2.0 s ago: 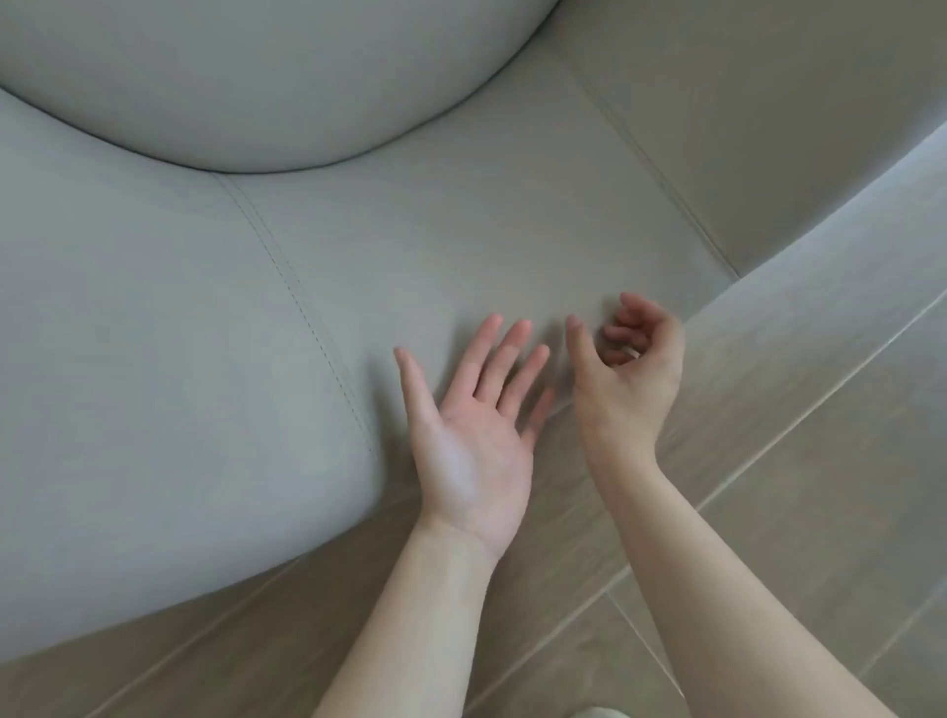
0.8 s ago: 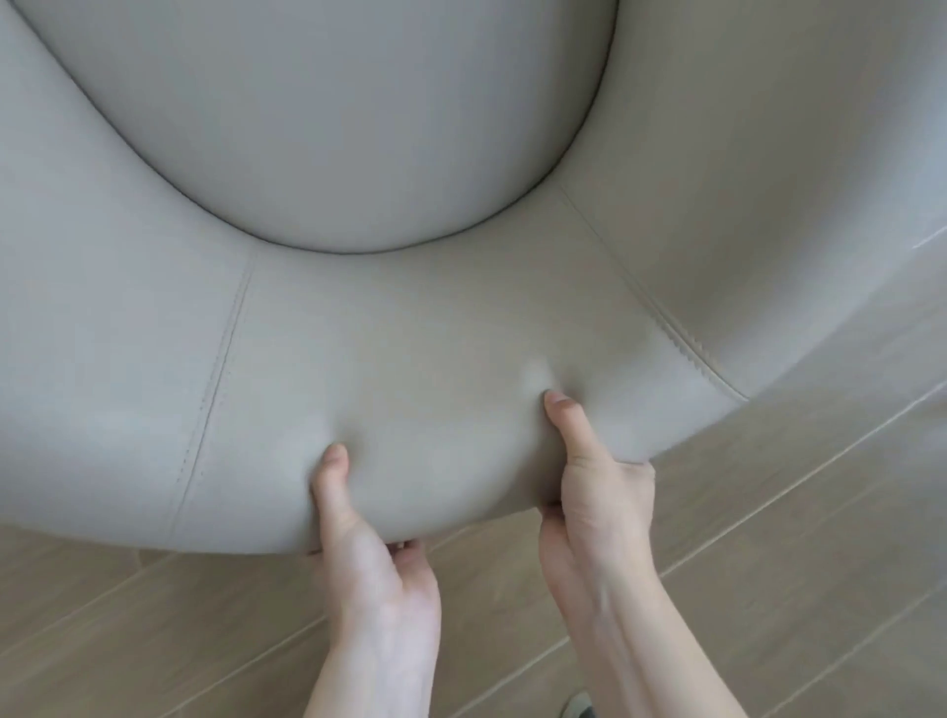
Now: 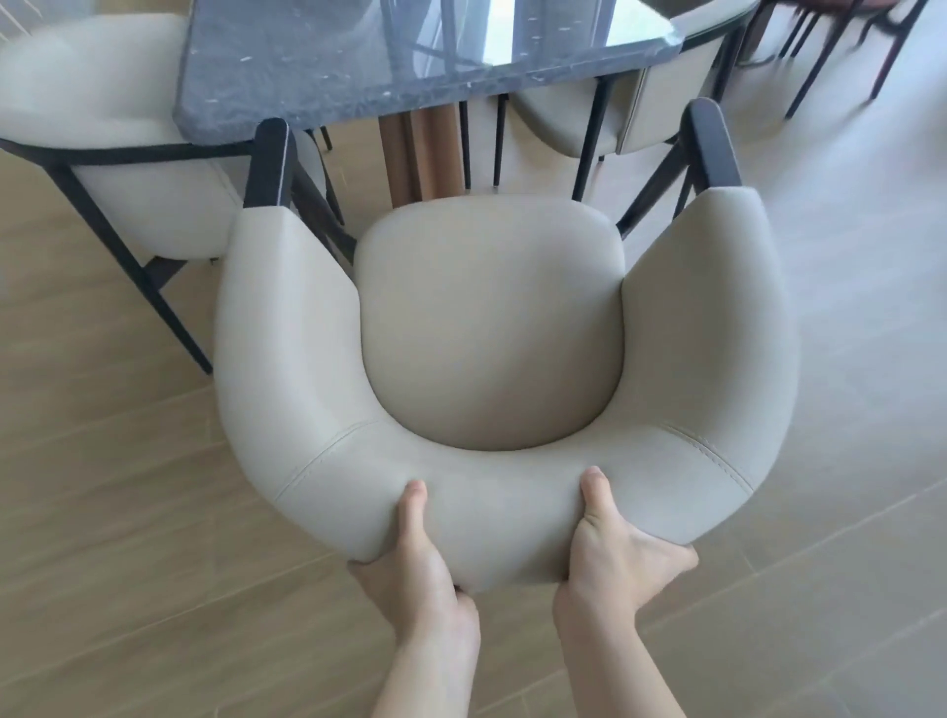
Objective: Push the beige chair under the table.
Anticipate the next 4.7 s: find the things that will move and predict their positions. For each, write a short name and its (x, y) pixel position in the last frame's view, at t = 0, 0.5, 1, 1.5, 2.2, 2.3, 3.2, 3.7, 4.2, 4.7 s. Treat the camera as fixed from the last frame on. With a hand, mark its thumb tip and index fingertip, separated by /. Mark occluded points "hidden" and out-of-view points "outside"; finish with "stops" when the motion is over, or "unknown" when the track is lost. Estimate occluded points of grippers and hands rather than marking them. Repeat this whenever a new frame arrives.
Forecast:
beige leather armchair: (496, 385) (499, 311) (511, 319) (562, 395) (583, 434) (593, 434) (547, 281) (528, 208) (518, 182) (530, 195)
left hand: (419, 480)/(386, 501) (433, 378)/(402, 422) (455, 370)/(422, 412) (525, 466)/(477, 524) (646, 496)/(524, 445) (729, 583)/(581, 478) (577, 387)/(548, 309) (546, 283)/(522, 225) (539, 248)/(516, 196) (552, 269)/(519, 227)
right hand: (592, 465)/(652, 512) (595, 358)/(658, 406) (596, 342)/(655, 388) (682, 420)/(747, 467) (689, 487)/(659, 439) (713, 573)/(669, 456) (660, 359)/(619, 297) (624, 265)/(588, 215) (612, 236)/(575, 189) (621, 251)/(592, 208)

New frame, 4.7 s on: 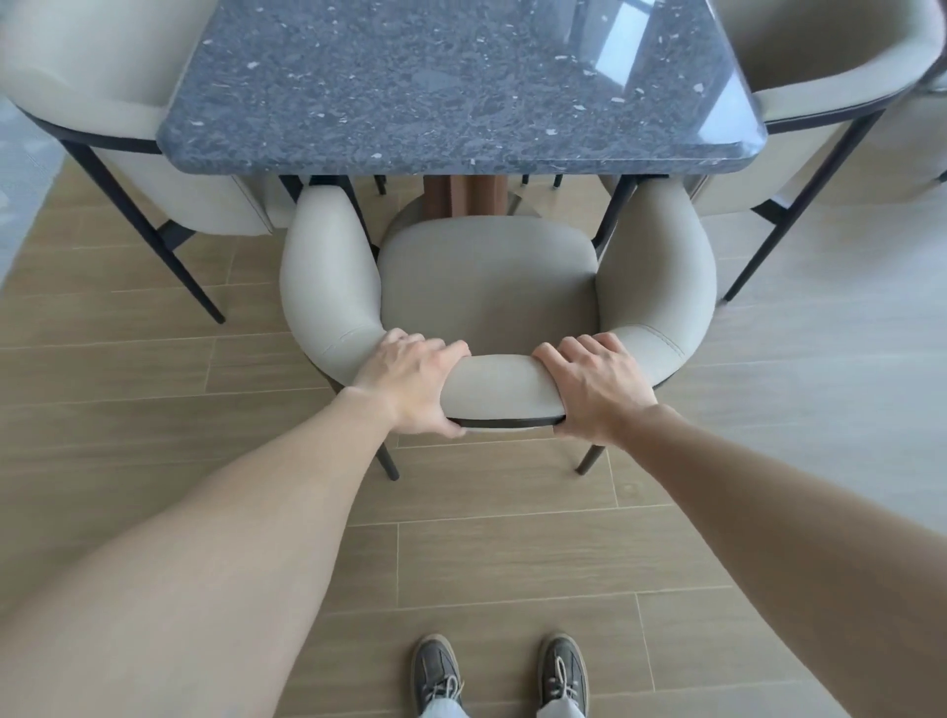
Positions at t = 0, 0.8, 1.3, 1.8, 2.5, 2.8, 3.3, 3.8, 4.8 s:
beige leather armchair: (493, 318) (458, 352) (479, 352) (469, 340) (482, 307) (482, 307) (482, 307) (482, 307) hidden
left hand: (467, 433)/(458, 365) (420, 482)/(408, 413) (447, 481)/(447, 413) (428, 468)/(425, 402) (467, 374)/(451, 330) (395, 103)/(469, 111) unknown
right hand: (556, 427)/(545, 364) (516, 469)/(503, 417) (547, 472)/(532, 410) (537, 470)/(518, 407) (474, 408)/(497, 326) (904, 165)/(827, 92) unknown

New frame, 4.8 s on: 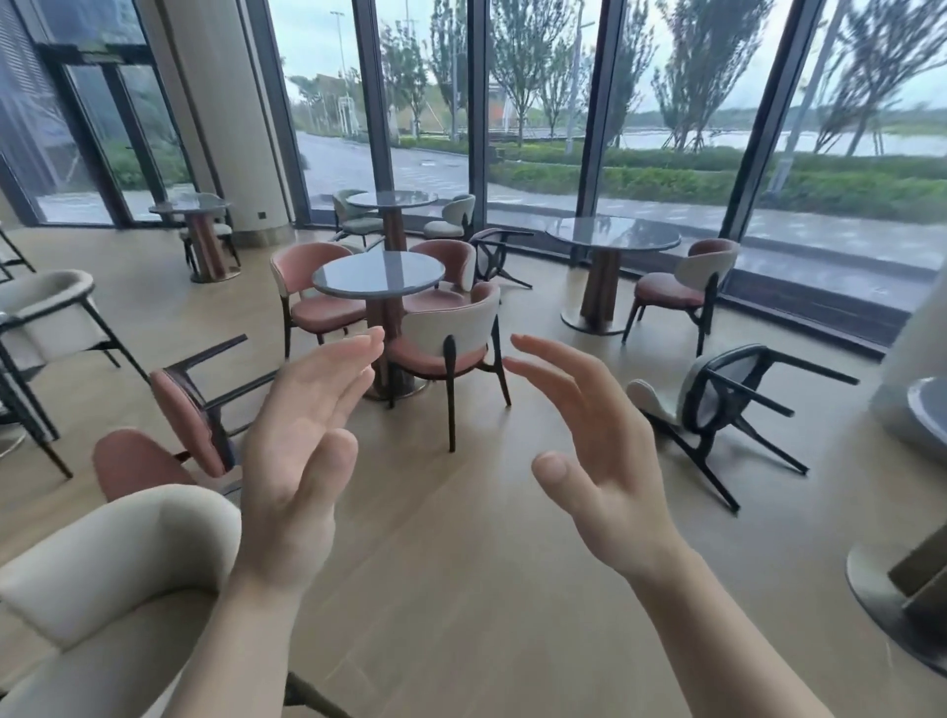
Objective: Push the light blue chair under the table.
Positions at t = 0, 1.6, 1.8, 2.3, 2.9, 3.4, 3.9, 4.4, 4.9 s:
left hand: (338, 400)/(368, 328) (619, 181)/(625, 178) (616, 180)/(621, 176) (615, 163)/(622, 161) (649, 156)/(657, 155) (666, 160)/(679, 159) (690, 171)/(706, 173) (709, 226)/(721, 232) (683, 335)/(689, 348)
right hand: (539, 422)/(531, 338) (659, 187)/(666, 184) (652, 189)/(659, 188) (642, 172)/(654, 171) (667, 165)/(679, 163) (670, 166)/(693, 167) (690, 174)/(710, 180) (705, 226)/(719, 238) (675, 345)/(679, 353)

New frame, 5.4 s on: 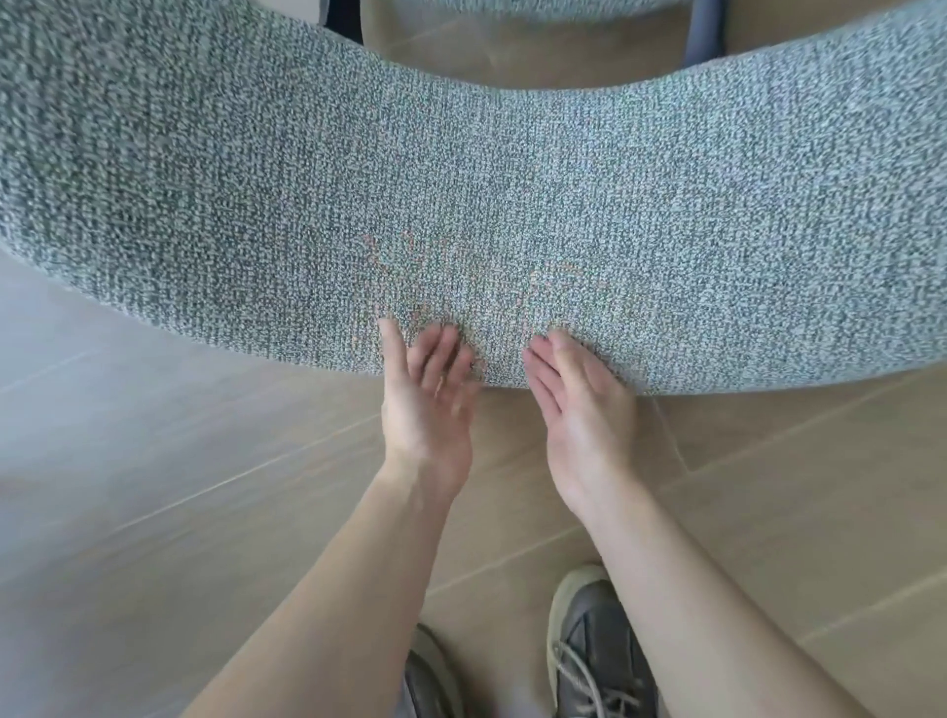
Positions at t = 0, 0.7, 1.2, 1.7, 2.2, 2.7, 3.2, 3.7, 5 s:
light blue fabric chair: (518, 96) outside hidden hidden hidden hidden hidden hidden hidden
left hand: (390, 315)/(446, 325) (408, 258)/(383, 304) unknown
right hand: (547, 336)/(542, 334) (596, 308)/(595, 338) unknown

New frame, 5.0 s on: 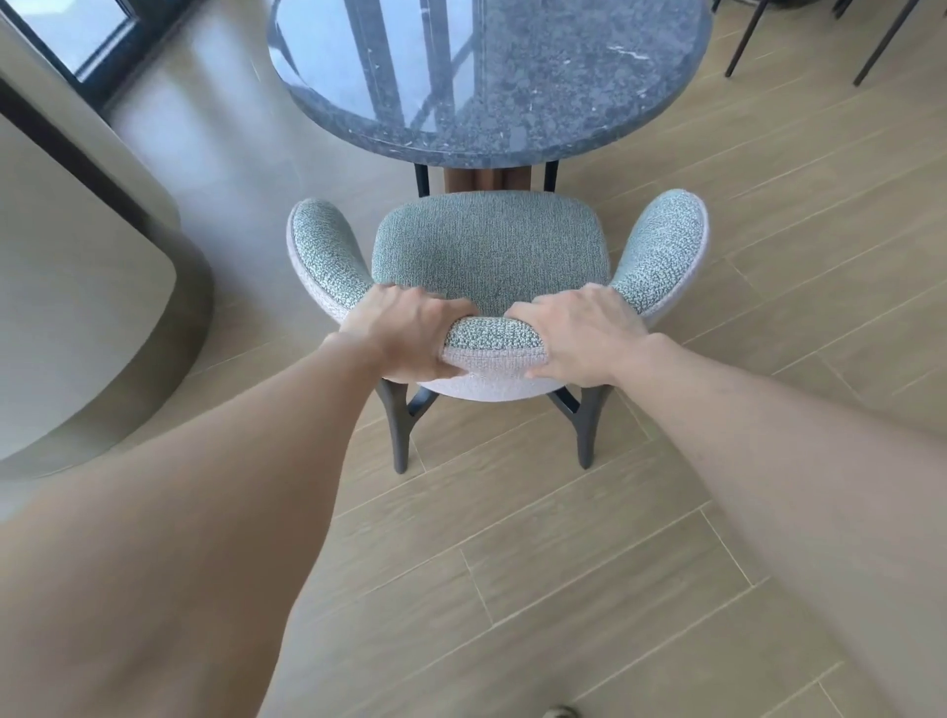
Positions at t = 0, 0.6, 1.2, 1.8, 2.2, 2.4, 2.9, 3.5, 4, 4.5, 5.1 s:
light blue fabric chair: (493, 289) (476, 286) (379, 303) (433, 342) (530, 360) (537, 356) (507, 342) (514, 334) (561, 433) stops
left hand: (469, 365)/(476, 311) (470, 364)/(464, 322) (334, 378)/(333, 337) (412, 429)/(410, 381) (520, 455)/(511, 401) (521, 456)/(510, 401) (477, 427)/(475, 372) (513, 420)/(505, 368) (447, 402)/(452, 339) unknown
right hand: (513, 372)/(504, 308) (515, 370)/(512, 313) (377, 390)/(377, 338) (454, 432)/(451, 372) (571, 451)/(563, 397) (576, 447)/(566, 393) (519, 432)/(525, 377) (550, 420)/(540, 360) (672, 420)/(641, 331) unknown

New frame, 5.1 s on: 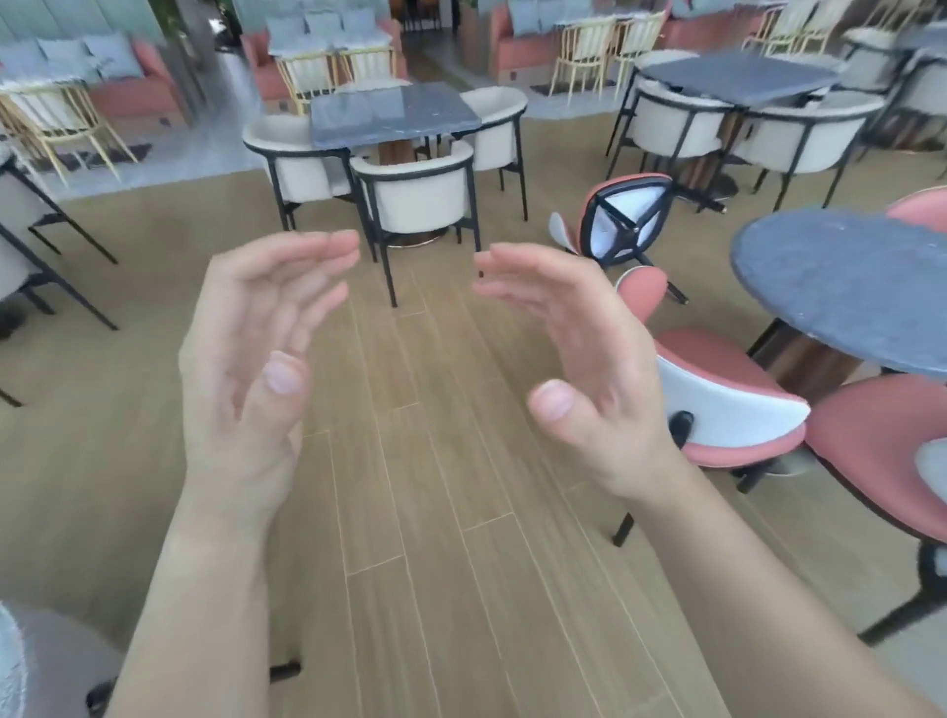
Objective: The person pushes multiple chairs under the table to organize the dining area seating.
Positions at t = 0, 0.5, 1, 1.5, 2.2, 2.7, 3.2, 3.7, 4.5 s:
left hand: (282, 333)/(318, 236) (347, 160)/(404, 123) (371, 93)/(419, 85) (436, 22)/(452, 19) (489, 5)/(503, 9) outside outside outside outside
right hand: (517, 336)/(499, 260) (485, 222)/(532, 181) (440, 145)/(495, 126) (500, 64)/(522, 48) (525, 24)/(543, 22) (567, 6)/(578, 2) (561, 6)/(569, 3) outside outside

